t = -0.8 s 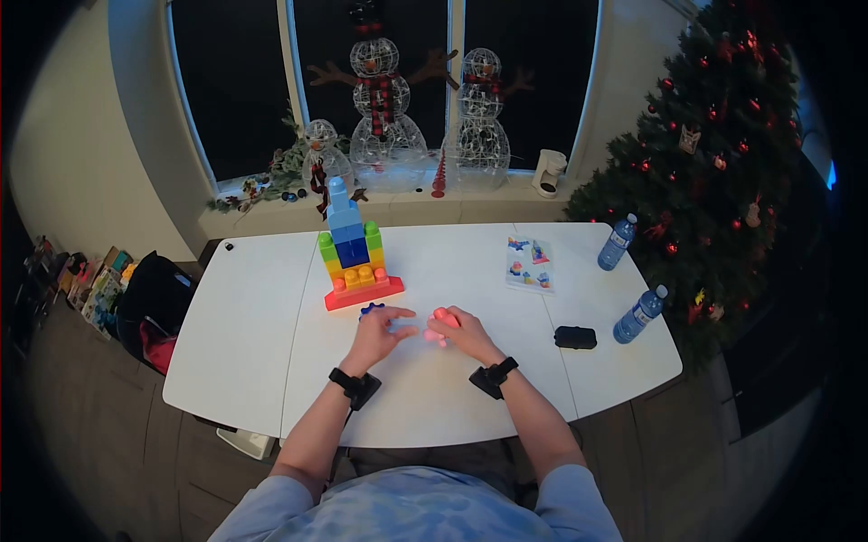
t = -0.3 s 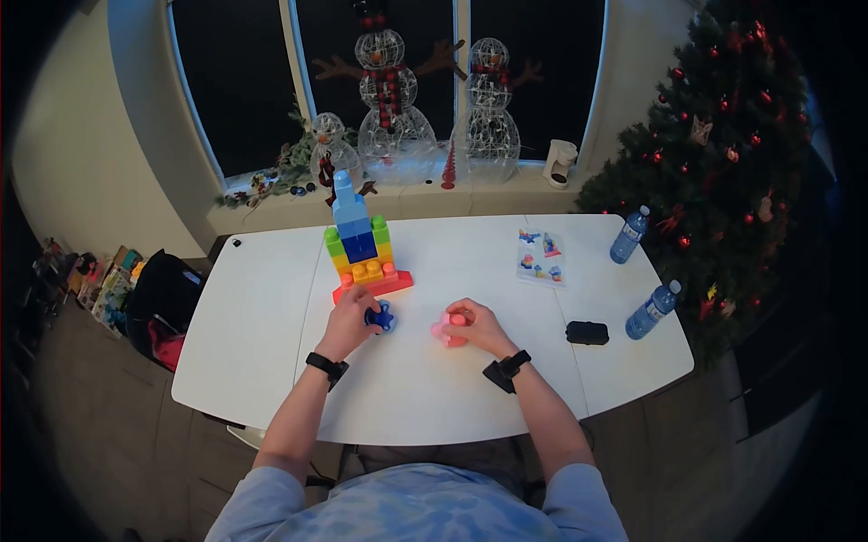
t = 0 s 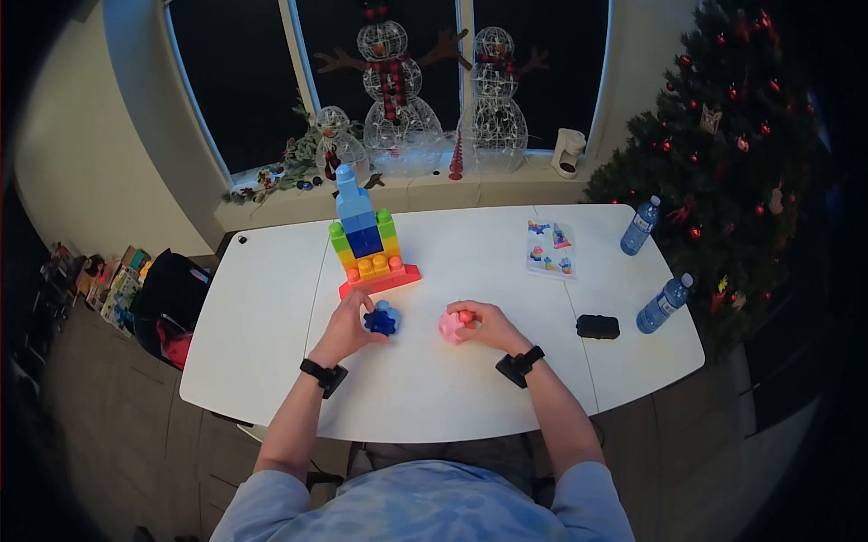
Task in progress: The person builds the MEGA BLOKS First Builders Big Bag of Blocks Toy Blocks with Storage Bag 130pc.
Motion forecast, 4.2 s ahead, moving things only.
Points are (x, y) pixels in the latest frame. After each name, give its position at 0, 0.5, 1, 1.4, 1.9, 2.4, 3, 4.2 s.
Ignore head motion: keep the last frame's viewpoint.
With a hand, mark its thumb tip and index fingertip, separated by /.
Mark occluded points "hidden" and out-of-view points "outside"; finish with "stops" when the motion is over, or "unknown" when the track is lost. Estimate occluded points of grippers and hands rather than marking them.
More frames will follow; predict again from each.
blue gear block piece: (382, 320) (371, 303) (352, 269) stops
pink gear block piece: (454, 325) (456, 321) (453, 323) (451, 325) (449, 325) (404, 265) (382, 259) (379, 262)
left hand: (382, 337)/(374, 307) (378, 328)/(372, 287) (360, 282)/(342, 247) (361, 277)/(350, 243) (366, 282)/(353, 248) stops
right hand: (458, 330)/(453, 311) (453, 328)/(462, 300) (452, 328)/(461, 302) (456, 331)/(458, 306) (455, 331)/(456, 307) (418, 270)/(418, 244) (395, 259)/(385, 239) (383, 249)/(384, 245)

